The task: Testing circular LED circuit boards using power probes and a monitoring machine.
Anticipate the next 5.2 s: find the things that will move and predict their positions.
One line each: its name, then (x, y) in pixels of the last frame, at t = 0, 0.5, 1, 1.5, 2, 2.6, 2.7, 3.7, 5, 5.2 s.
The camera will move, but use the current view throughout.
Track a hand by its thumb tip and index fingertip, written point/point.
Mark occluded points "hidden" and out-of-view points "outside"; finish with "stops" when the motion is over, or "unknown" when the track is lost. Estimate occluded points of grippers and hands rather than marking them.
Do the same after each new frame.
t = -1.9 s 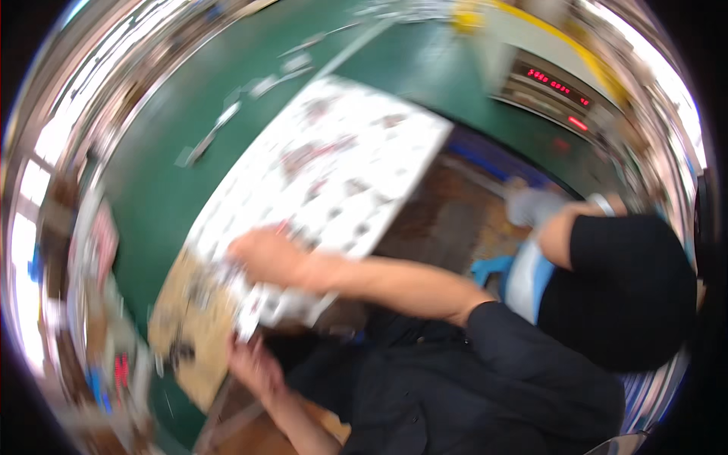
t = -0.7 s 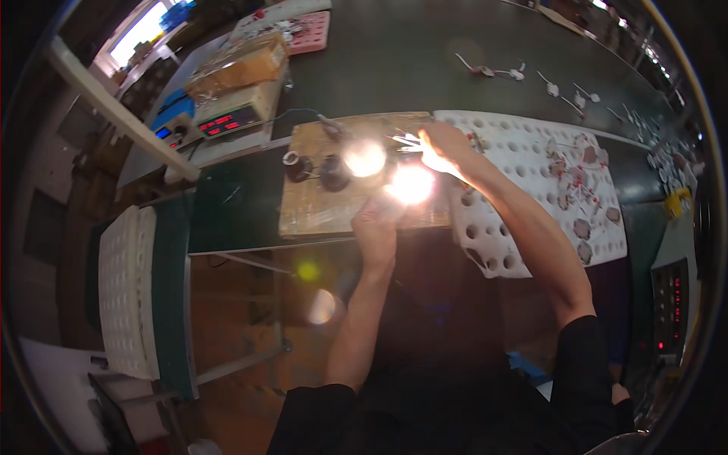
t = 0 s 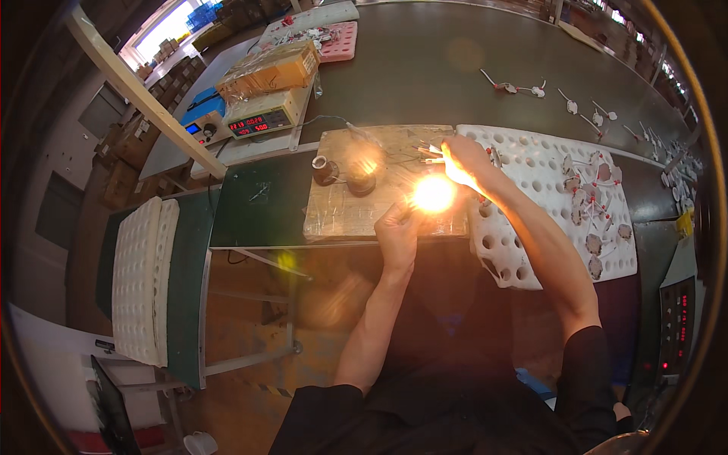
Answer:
bunch of wired LED boards: (457, 155) (485, 171) (552, 197) (538, 186) (530, 178) (520, 202) (520, 203) (589, 226) (585, 234) (582, 242)
round LED board with white wire: (432, 193) (403, 189) (507, 105) stops
left hand: (421, 209)/(422, 203) (405, 200)/(401, 194) (528, 214)/(532, 197) (517, 239)/(500, 217) (488, 223)/(492, 210) (507, 219)/(501, 211) (507, 219)/(501, 211) (573, 230)/(574, 191) (536, 266)/(548, 235) (540, 242)/(546, 230)
right hand: (452, 161)/(449, 159) (472, 166)/(482, 172) (546, 177)/(543, 173) (539, 173)/(530, 183) (531, 167)/(520, 172) (499, 171)/(503, 185) (500, 171)/(501, 184) (595, 201)/(584, 199) (591, 209)/(584, 202) (584, 218)/(578, 215)

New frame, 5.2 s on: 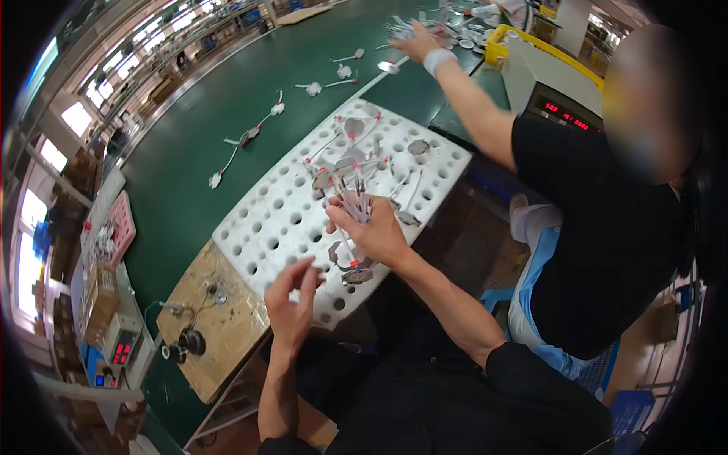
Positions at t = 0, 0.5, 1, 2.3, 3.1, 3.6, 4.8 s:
bunch of wired LED boards: (356, 227) (347, 251) (337, 257) (344, 227) (343, 229) (335, 232) (231, 267)
round LED board with white wire: hidden hidden hidden (335, 286) (310, 279) (324, 277) (244, 297)
left hand: (315, 272)/(313, 257) (300, 233)/(299, 226) (292, 243)/(292, 239) (336, 294)/(319, 268) (310, 291)/(296, 283) (307, 297)/(302, 283) (243, 321)/(235, 316)
right hand: (334, 212)/(333, 211) (322, 248)/(326, 246) (330, 257)/(326, 252) (329, 222)/(334, 216) (339, 232)/(339, 219) (322, 231)/(323, 228) (236, 271)/(234, 264)

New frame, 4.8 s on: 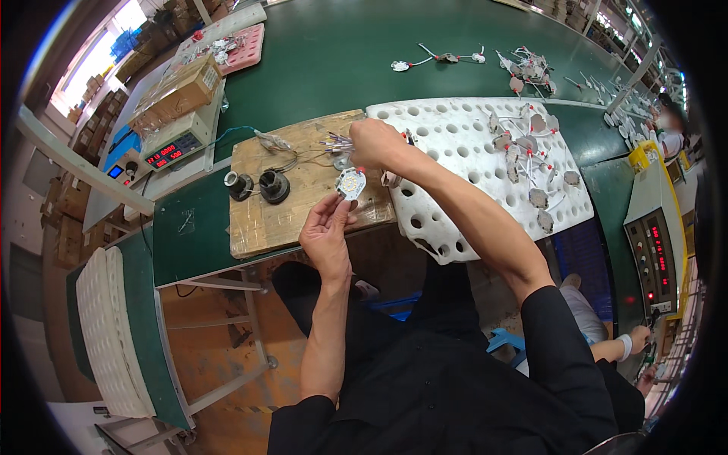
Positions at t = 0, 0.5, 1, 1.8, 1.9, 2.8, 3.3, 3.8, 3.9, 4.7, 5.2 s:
bunch of wired LED boards: (358, 148) (365, 141) (359, 142) (358, 141) (359, 141) (395, 140) (452, 179) (456, 178) (452, 175) (442, 185) (440, 171)
round LED board with white wire: (351, 183) (354, 177) (350, 175) (350, 174) (350, 175) (322, 167) (383, 79) stops
left hand: (346, 204)/(338, 193) (338, 203)/(335, 193) (334, 202)/(331, 191) (332, 199)/(332, 190) (333, 197)/(334, 188) (325, 182)/(320, 172) (419, 152)/(420, 144) (439, 209)/(444, 190) (432, 208)/(438, 189) (420, 211)/(428, 191) (430, 207)/(432, 189)
right hand: (362, 155)/(363, 148) (353, 142)/(359, 143) (355, 145)/(358, 141) (354, 151)/(359, 143) (353, 147)/(358, 142) (380, 139)/(394, 143) (441, 154)/(442, 174) (446, 158)/(441, 173) (443, 162)/(441, 172) (439, 182)/(440, 177) (437, 167)/(436, 164)

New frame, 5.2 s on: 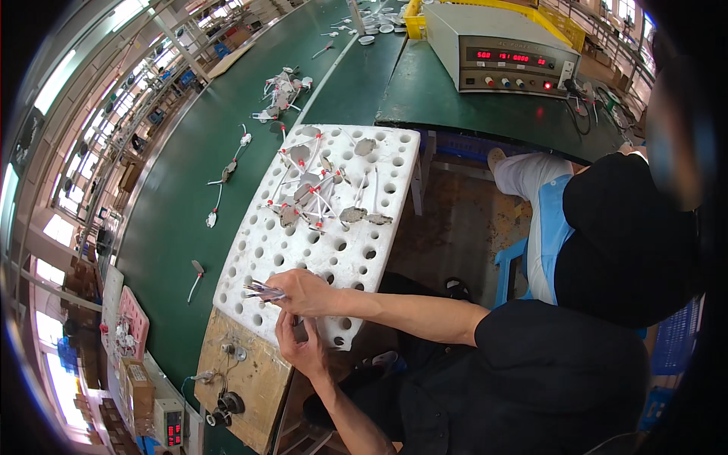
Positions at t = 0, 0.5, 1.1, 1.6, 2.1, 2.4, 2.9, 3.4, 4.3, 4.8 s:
bunch of wired LED boards: (279, 297) (258, 283) (257, 276) (255, 276) (255, 275) (254, 276) (243, 282) (242, 282) (248, 280) (243, 284)
left hand: (307, 318)/(292, 309) (296, 317)/(272, 308) (302, 315)/(294, 307) (303, 320)/(298, 312) (305, 321)/(299, 312) (304, 323)/(297, 314) (324, 344)/(319, 336) (359, 354)/(358, 346) (365, 358)/(362, 343) (388, 347)/(387, 331)
right hand: (273, 300)/(272, 296) (248, 290)/(247, 288) (249, 276)/(248, 272) (249, 278)/(250, 275) (249, 277)/(248, 275) (250, 283)/(244, 276) stops

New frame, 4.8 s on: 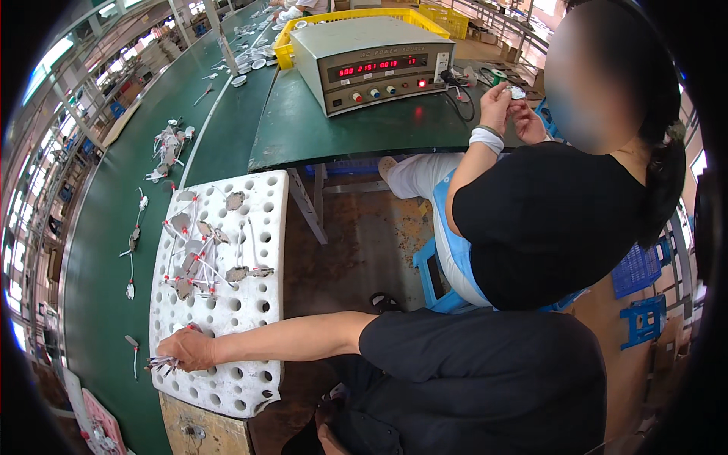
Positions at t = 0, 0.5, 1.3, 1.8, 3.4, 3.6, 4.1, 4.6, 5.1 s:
bunch of wired LED boards: (171, 361) (173, 358) (172, 357) (171, 356) (180, 352) (179, 353) (180, 356) (171, 343) (185, 355)
left hand: (330, 380)/(322, 366) (318, 393)/(308, 381) (327, 382)/(321, 369) (331, 381)/(326, 369) (325, 398)/(319, 392) (322, 398)/(317, 391) (332, 402)/(325, 397) (301, 426)/(289, 415) (215, 384)/(207, 379)
right hand: (175, 361)/(171, 357) (176, 361)/(174, 357) (177, 360)/(173, 356) (177, 359)/(173, 355) (180, 358)/(176, 354) (182, 359)/(177, 353) (177, 360)/(173, 357) (151, 351)/(164, 355) (175, 374)/(194, 365)

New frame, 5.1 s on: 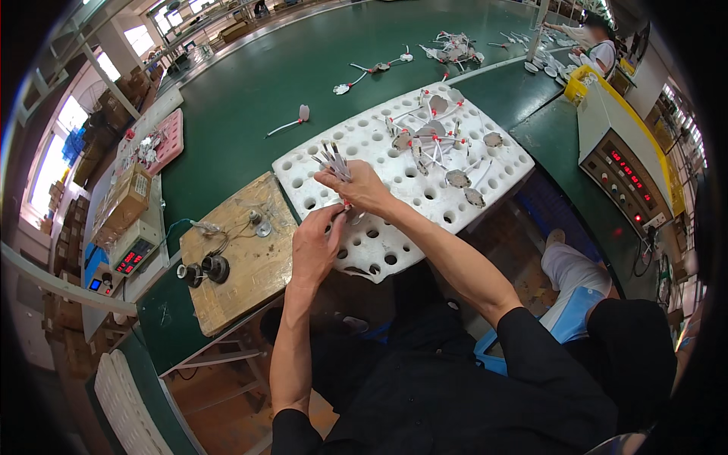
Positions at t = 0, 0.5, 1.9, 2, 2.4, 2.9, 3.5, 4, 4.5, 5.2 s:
bunch of wired LED boards: (341, 176) (358, 173) (319, 210) (315, 214) (315, 219) (295, 226) (290, 209) (296, 179) (300, 179) (289, 193)
round LED board with white wire: (341, 216) (296, 239) (348, 271) (347, 275) (353, 276) (344, 277) (325, 272) (289, 258) (291, 251) (304, 258)
left hand: (341, 219)/(337, 209) (281, 241)/(291, 231) (288, 237)/(289, 230) (279, 226)/(281, 221) (276, 225)/(285, 223) (266, 231)/(276, 236) (271, 235)/(282, 238) (291, 256)/(277, 247) (284, 268)/(282, 266) (291, 272)/(287, 265)
right hand: (317, 177)/(334, 189) (328, 166)/(330, 171) (295, 217)/(308, 224) (291, 224)/(305, 229) (297, 234)/(306, 234) (288, 243)/(297, 239) (281, 221)/(294, 220) (282, 183)/(295, 185) (284, 184)/(295, 185) (284, 199)/(290, 194)

